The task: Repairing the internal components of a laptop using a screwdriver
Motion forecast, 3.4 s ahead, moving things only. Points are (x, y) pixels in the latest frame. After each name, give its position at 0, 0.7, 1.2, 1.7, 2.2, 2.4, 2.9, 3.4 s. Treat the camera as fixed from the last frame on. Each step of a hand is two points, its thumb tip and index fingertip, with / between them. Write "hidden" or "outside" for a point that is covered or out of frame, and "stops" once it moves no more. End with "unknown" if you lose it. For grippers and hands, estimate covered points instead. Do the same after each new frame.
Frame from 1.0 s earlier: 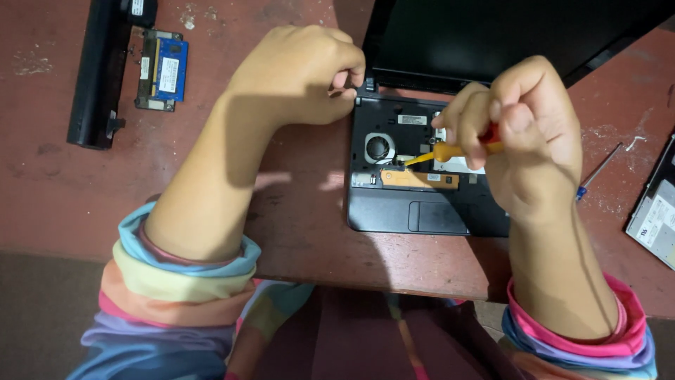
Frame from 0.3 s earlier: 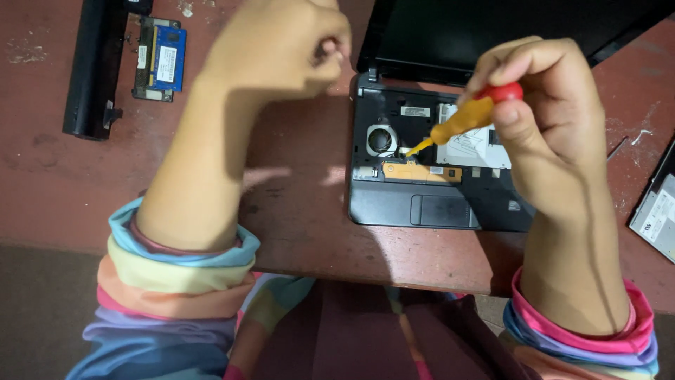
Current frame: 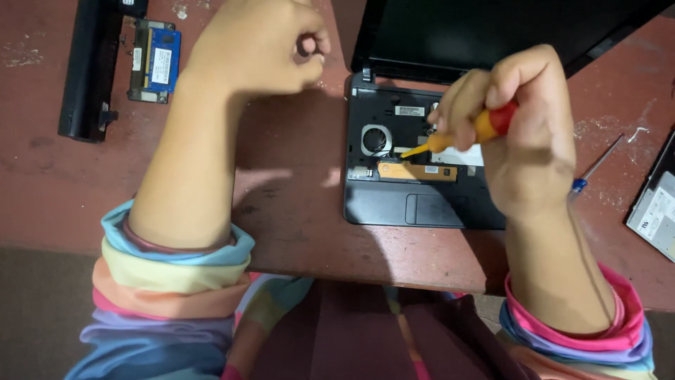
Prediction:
yellow screwdriver with red cap: (460, 133) (456, 125) (454, 128) (459, 122) (450, 114) (452, 130) (459, 124) (450, 111)
left hand: (302, 58)/(310, 55) (316, 78)/(323, 71) (314, 74)/(325, 68) (312, 71)/(325, 69) (313, 72)/(324, 69) (315, 71)/(326, 68) (314, 71)/(324, 71) (319, 77)/(324, 71)
right hand: (512, 126)/(499, 103) (486, 112)/(502, 86) (519, 100)/(482, 102) (506, 96)/(499, 83) (502, 87)/(475, 83) (520, 97)/(505, 109) (504, 95)/(504, 81) (493, 90)/(473, 72)

